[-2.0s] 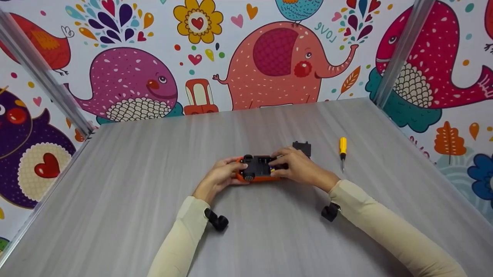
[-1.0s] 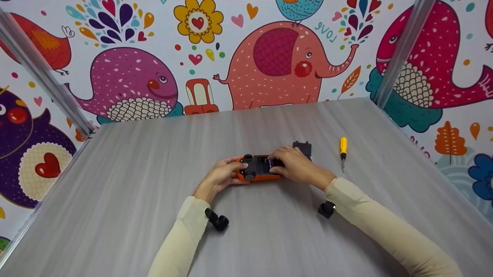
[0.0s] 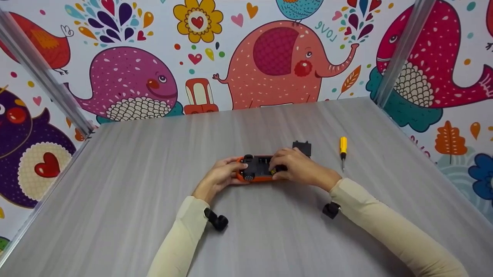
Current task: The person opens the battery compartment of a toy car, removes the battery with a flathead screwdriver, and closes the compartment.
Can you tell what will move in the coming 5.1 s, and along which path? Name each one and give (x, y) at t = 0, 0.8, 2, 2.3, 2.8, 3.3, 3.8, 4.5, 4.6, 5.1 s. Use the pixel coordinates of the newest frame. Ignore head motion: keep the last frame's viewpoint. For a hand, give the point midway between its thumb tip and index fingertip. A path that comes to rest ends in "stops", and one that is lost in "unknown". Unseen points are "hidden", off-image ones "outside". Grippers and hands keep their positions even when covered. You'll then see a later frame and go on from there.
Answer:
orange toy car: (266, 168) (266, 168) (268, 168) (267, 168) (267, 168) (267, 168) (268, 168) (268, 168) (267, 166) (263, 150)
purple battery with yellow tip: (273, 168) hidden (289, 158) (301, 157) (315, 153) (317, 157) (316, 161) stops
left hand: (247, 165) (246, 165) (246, 165) (246, 165) (247, 165) (246, 165) (247, 166) (246, 165) (246, 164) (241, 154)
right hand: (270, 178) (269, 173) (286, 154) (298, 151) (313, 151) (315, 155) (313, 161) (313, 154) (313, 152) (296, 144)

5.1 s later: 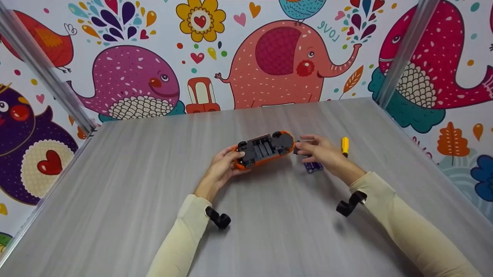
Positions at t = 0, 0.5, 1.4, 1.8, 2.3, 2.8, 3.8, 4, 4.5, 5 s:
orange toy car: (264, 149) (264, 146) (271, 151) (268, 155) (266, 157) (267, 160) (262, 156) stops
left hand: (242, 153) (242, 151) (256, 162) (257, 162) (256, 163) (258, 166) (252, 163) stops
right hand: (298, 144) (290, 138) (291, 131) (282, 130) (275, 130) (275, 132) (298, 135) (301, 138) (307, 145) (307, 148)

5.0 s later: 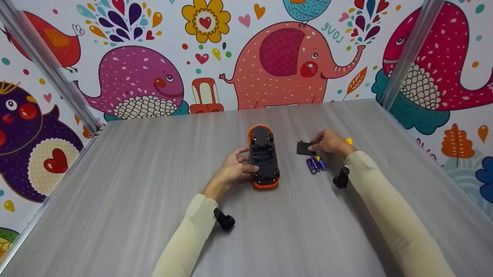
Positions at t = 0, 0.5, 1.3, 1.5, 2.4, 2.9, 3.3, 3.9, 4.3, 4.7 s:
black battery compartment cover: (307, 148) (306, 146) (295, 140) (289, 141) (265, 154) stops
right hand: (311, 149) (312, 144) (302, 135) (295, 135) (269, 149) (270, 149) (268, 149) (268, 151) (271, 146) (269, 142)

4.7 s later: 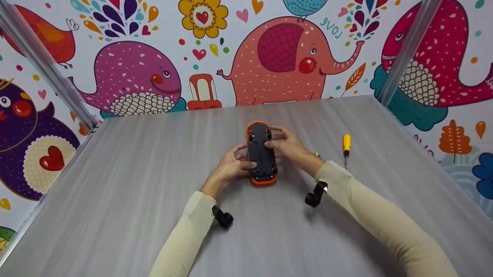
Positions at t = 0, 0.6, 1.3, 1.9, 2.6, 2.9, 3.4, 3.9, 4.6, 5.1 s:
orange toy car: (261, 153) (261, 153) (257, 150) (252, 142) (250, 138) (252, 138) (253, 135) (247, 138) (245, 139) (241, 140)
black battery compartment cover: (261, 152) (261, 152) (257, 148) (254, 140) (253, 138) (257, 137) hidden hidden hidden hidden
left hand: (252, 159) (252, 158) (248, 156) (244, 148) (238, 142) (236, 141) (225, 135) (233, 141) (237, 142) (232, 142)
right hand: (267, 139) (266, 139) (266, 141) (258, 139) (248, 141) (250, 139) (255, 133) (250, 135) stops

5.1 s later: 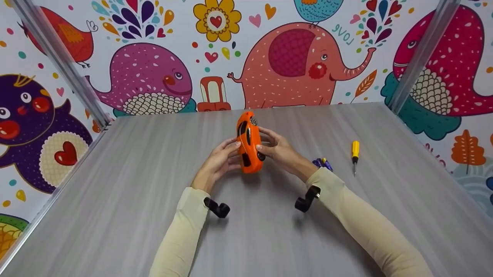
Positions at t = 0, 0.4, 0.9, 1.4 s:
orange toy car: (250, 142) (247, 145) (241, 145) (238, 147)
left hand: (240, 144) (237, 146) (230, 146) (227, 149)
right hand: (255, 140) (255, 142) (251, 143) (247, 146)

